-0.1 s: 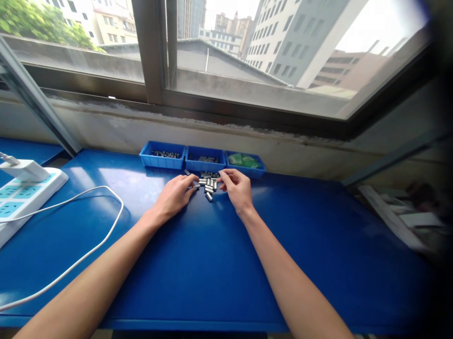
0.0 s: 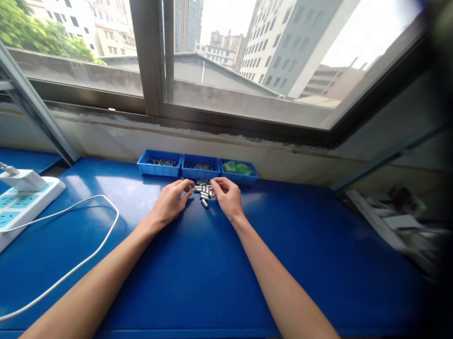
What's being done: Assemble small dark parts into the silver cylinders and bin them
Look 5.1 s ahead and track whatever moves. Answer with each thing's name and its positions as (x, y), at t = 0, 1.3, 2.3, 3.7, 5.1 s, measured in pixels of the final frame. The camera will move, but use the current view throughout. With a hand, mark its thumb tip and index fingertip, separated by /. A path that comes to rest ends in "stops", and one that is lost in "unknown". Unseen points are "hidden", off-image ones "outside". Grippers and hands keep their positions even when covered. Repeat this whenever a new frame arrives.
left hand: (193, 192)/(197, 187) (190, 191)/(195, 182) (189, 195)/(193, 189) (192, 188)/(195, 180) (183, 188)/(188, 187)
right hand: (212, 180)/(211, 183) (212, 181)/(211, 180) (211, 160)/(214, 158) (205, 186)/(206, 183) (208, 185)/(207, 184)

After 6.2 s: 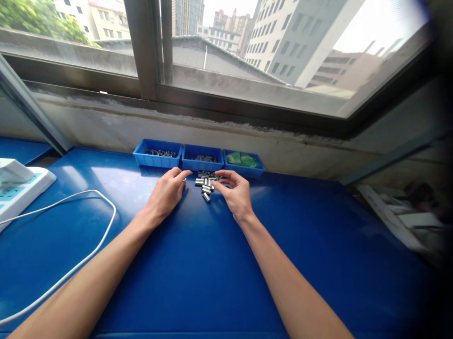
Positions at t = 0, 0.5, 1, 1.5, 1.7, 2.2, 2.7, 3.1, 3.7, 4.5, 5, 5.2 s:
silver cylinder: (207, 198) (207, 198) (207, 198) (207, 198) (207, 198) (207, 198) (203, 197) (200, 190) hidden hidden hidden hidden
silver cylinder: (185, 180) (201, 181) hidden hidden hidden hidden hidden hidden hidden hidden hidden hidden
left hand: (185, 181)/(194, 173) (203, 184)/(206, 175) (200, 182)/(201, 171) (200, 195)/(205, 184) (198, 194)/(203, 185) (196, 192)/(204, 183) (204, 201)/(205, 200) (202, 193)/(207, 186) (201, 194)/(205, 182) (201, 196)/(201, 196) stops
right hand: (212, 180)/(216, 175) (208, 179)/(204, 181) (212, 179)/(213, 176) (210, 178)/(211, 181) (211, 169)/(212, 173) (218, 170)/(215, 168) (219, 177)/(216, 176) (212, 180)/(210, 179) (216, 177)/(217, 178) (212, 164)/(214, 162) (212, 169)/(211, 166) (216, 179)/(214, 177)

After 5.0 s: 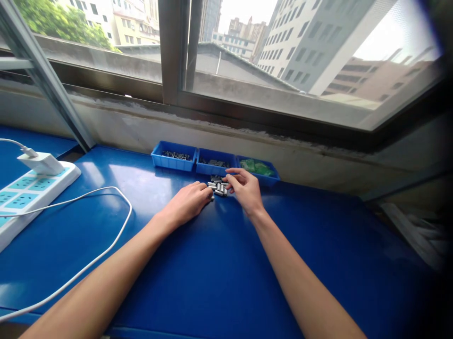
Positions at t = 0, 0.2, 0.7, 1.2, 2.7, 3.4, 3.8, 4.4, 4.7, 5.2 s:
left hand: (212, 198)/(211, 199) (212, 199)/(214, 197) (217, 193)/(216, 189) (214, 200)/(222, 192) (212, 202)/(218, 196) (213, 200)/(220, 197) (218, 205)/(227, 193) (219, 201)/(216, 200) (217, 193)/(218, 189) (214, 193)/(220, 177)
right hand: (227, 175)/(225, 171) (230, 185)/(228, 182) (220, 190)/(219, 188) (225, 194)/(223, 192) (227, 196)/(227, 190) (236, 185)/(232, 189) (236, 185)/(234, 183) (231, 182)/(229, 181) (225, 185)/(221, 189) (226, 186)/(225, 187)

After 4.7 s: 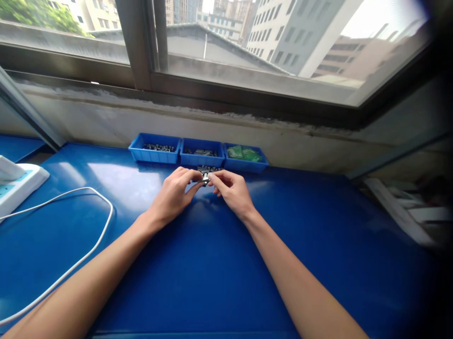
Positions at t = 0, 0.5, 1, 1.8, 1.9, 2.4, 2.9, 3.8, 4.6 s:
silver cylinder: hidden hidden hidden (211, 159) (211, 146) hidden hidden hidden hidden
silver cylinder: hidden hidden hidden (198, 185) (197, 184) (197, 175) (202, 175) hidden hidden
left hand: (203, 183)/(204, 179) (200, 184)/(204, 166) (196, 188)/(204, 181) (198, 187)/(195, 187) (197, 186)/(195, 187) (200, 173)/(194, 172) (203, 176)/(198, 165) (196, 188)/(202, 184) (192, 184)/(194, 180)
right hand: (210, 174)/(207, 179) (211, 175)/(211, 176) (212, 178)/(212, 178) (213, 154)/(215, 156) (213, 145)/(215, 144) (209, 172)/(208, 170) (208, 173)/(208, 173) (209, 170)/(208, 173) (209, 174)/(208, 172)

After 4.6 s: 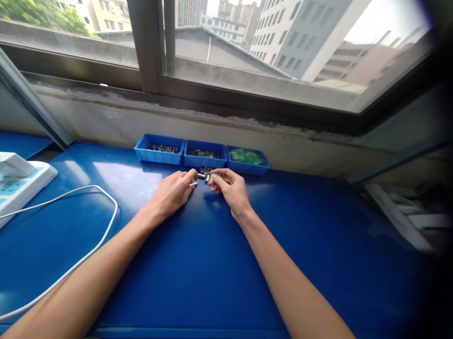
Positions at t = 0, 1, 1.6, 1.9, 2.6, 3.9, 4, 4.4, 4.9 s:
silver cylinder: (193, 184) hidden (218, 149) hidden hidden hidden hidden hidden hidden
silver cylinder: hidden hidden hidden hidden (212, 201) (223, 175) (222, 175) (224, 173) (224, 168)
left hand: (195, 186)/(197, 182) (196, 181)/(199, 179) (200, 189)/(209, 178) (198, 187)/(204, 181) (196, 181)/(204, 176) (205, 192)/(212, 180) (209, 195)/(217, 183) (210, 193)/(210, 189) (208, 194)/(213, 192)
right hand: (212, 176)/(211, 174) (215, 174)/(214, 173) (224, 146)/(225, 149) (224, 166)/(222, 165) (212, 180)/(211, 180) (228, 167)/(224, 174) (228, 167)/(225, 172) (228, 169)/(227, 171) (226, 164)/(228, 166)

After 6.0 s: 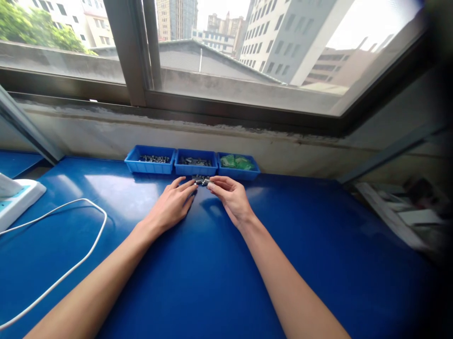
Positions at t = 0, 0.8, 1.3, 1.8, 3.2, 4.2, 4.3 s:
silver cylinder: hidden (183, 187) (195, 185) (197, 186) hidden hidden hidden
left hand: (194, 196)/(200, 186) (187, 188)/(191, 183) (199, 187)/(194, 179) (198, 187)/(194, 180) (195, 194)/(200, 181) (189, 190)/(197, 175) (188, 190)/(195, 173)
right hand: (209, 184)/(211, 179) (211, 156)/(213, 160) (204, 179)/(201, 182) (202, 184)/(202, 184) (215, 180)/(212, 177) (194, 189)/(193, 176) (193, 188)/(193, 175)

